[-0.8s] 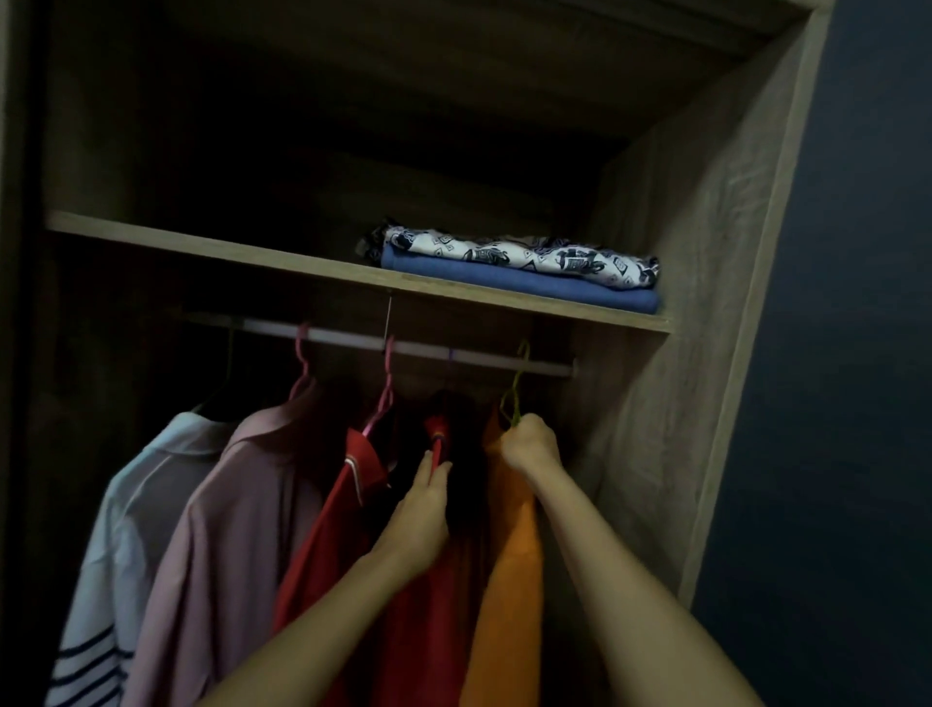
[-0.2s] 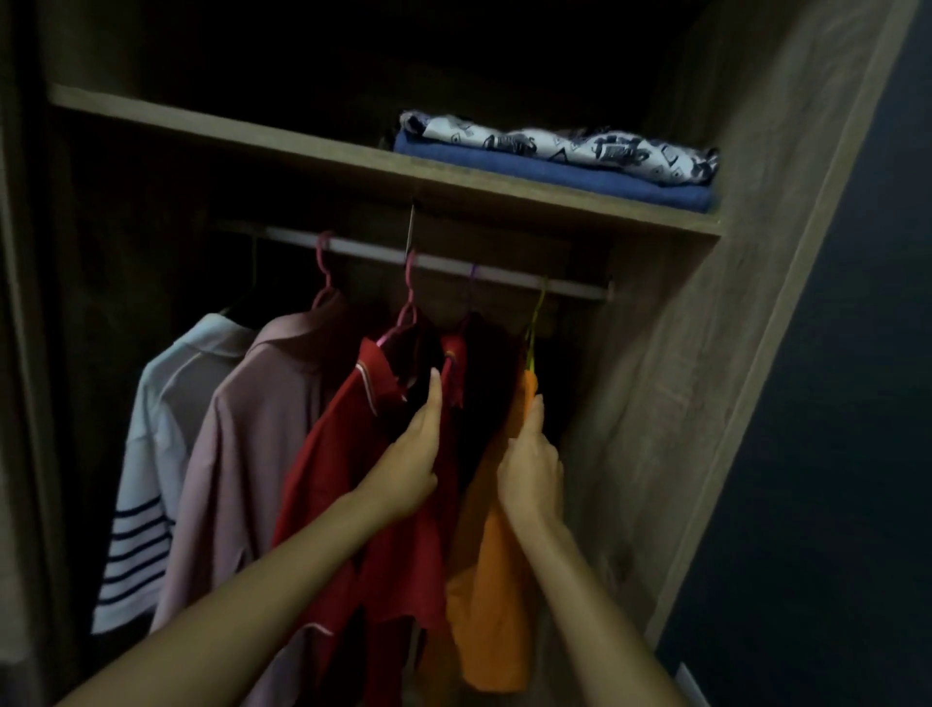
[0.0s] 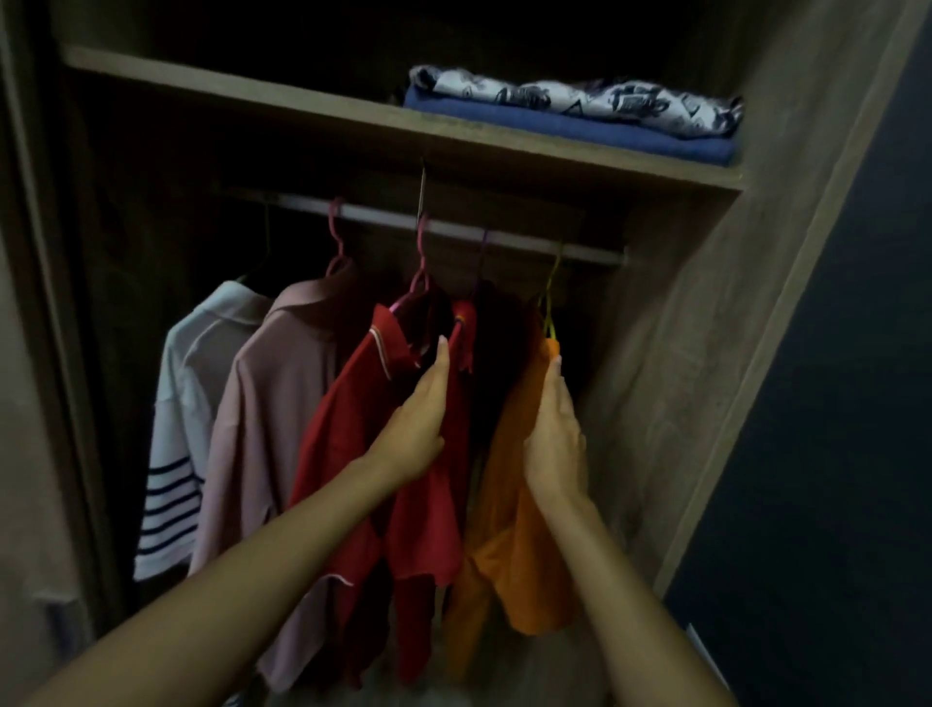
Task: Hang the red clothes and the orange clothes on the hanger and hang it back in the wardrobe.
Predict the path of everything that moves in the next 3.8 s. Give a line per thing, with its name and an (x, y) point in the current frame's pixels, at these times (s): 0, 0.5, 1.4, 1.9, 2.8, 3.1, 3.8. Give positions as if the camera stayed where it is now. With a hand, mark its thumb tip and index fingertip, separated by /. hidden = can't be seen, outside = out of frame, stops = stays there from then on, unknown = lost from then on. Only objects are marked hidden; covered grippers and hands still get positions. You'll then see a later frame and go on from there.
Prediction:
wooden sliding wardrobe door: (29, 510) (29, 510) outside outside (390, 361) (469, 370) (513, 418)
left hand: (430, 433)/(440, 333) (263, 445)/(266, 371) outside (149, 381)/(128, 310) (530, 473)/(530, 388) (603, 485)/(607, 399) (634, 485)/(637, 404)
right hand: (544, 424)/(566, 352) (381, 482)/(425, 431) (30, 488)/(81, 428) (152, 502)/(222, 462) (466, 555)/(529, 524) (527, 561)/(594, 534) (551, 564)/(617, 539)

